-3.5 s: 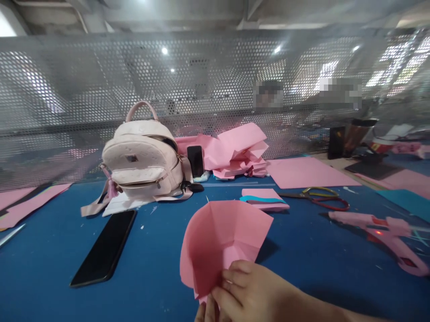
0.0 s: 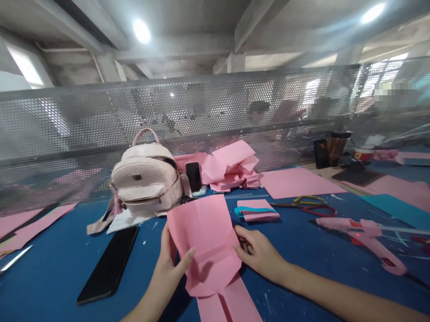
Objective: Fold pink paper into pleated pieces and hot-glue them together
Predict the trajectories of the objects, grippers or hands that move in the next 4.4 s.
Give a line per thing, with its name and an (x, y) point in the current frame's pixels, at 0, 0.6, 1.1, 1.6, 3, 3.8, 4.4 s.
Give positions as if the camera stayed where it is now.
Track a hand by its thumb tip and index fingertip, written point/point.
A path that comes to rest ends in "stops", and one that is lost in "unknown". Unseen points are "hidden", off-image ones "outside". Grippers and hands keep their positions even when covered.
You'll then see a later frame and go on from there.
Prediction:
creased pink paper piece: (211, 258) (212, 254) (215, 252) (218, 252) (221, 255) (222, 259) (220, 260)
left hand: (189, 242)/(174, 220) (193, 247)/(190, 251) (195, 250)/(194, 252) (195, 248)/(196, 252) (203, 253)/(205, 260) (206, 251)/(212, 263) (201, 246)/(203, 266)
right hand: (232, 245)/(241, 248) (235, 253)/(244, 254) (235, 255)/(243, 255) (236, 255)/(243, 256) (238, 238)/(228, 215) (238, 251)/(221, 231) (239, 227)/(229, 202)

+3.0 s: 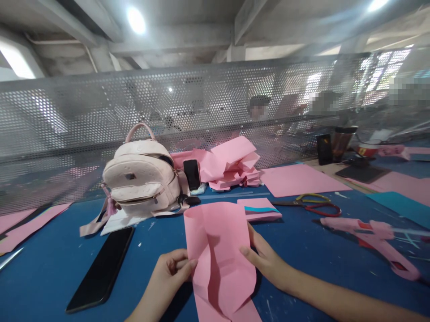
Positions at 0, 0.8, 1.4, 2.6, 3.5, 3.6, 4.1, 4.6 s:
creased pink paper piece: (220, 262) (221, 267) (219, 270) (220, 279) (217, 281) (216, 282) (214, 284) (206, 274)
left hand: (200, 260)/(202, 266) (203, 258)/(210, 269) (198, 253)/(200, 274) (200, 262)/(201, 285) (189, 249)/(197, 258) (186, 246)/(190, 263) (190, 249)/(189, 267) (182, 237)/(186, 253)
right hand: (239, 244)/(227, 218) (238, 261)/(220, 235) (240, 235)/(228, 204) (203, 225)/(202, 223) (199, 229)/(198, 228) (198, 231)/(196, 230) (193, 233)/(192, 235) (228, 229)/(202, 211)

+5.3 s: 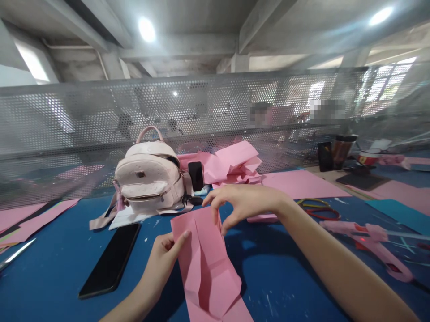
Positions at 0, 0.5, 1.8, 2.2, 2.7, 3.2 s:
creased pink paper piece: (208, 264) (213, 266) (215, 267) (218, 267) (216, 266) (215, 264)
left hand: (192, 231)/(195, 245) (195, 238)/(193, 246) (198, 241)/(198, 247) (203, 249)/(202, 254) (201, 256)/(199, 251) (198, 248)/(200, 247)
right hand: (221, 232)/(218, 228) (188, 223)/(177, 225) (195, 248)/(161, 214) (196, 250)/(163, 215) (195, 249)/(159, 215) (190, 246)/(161, 217)

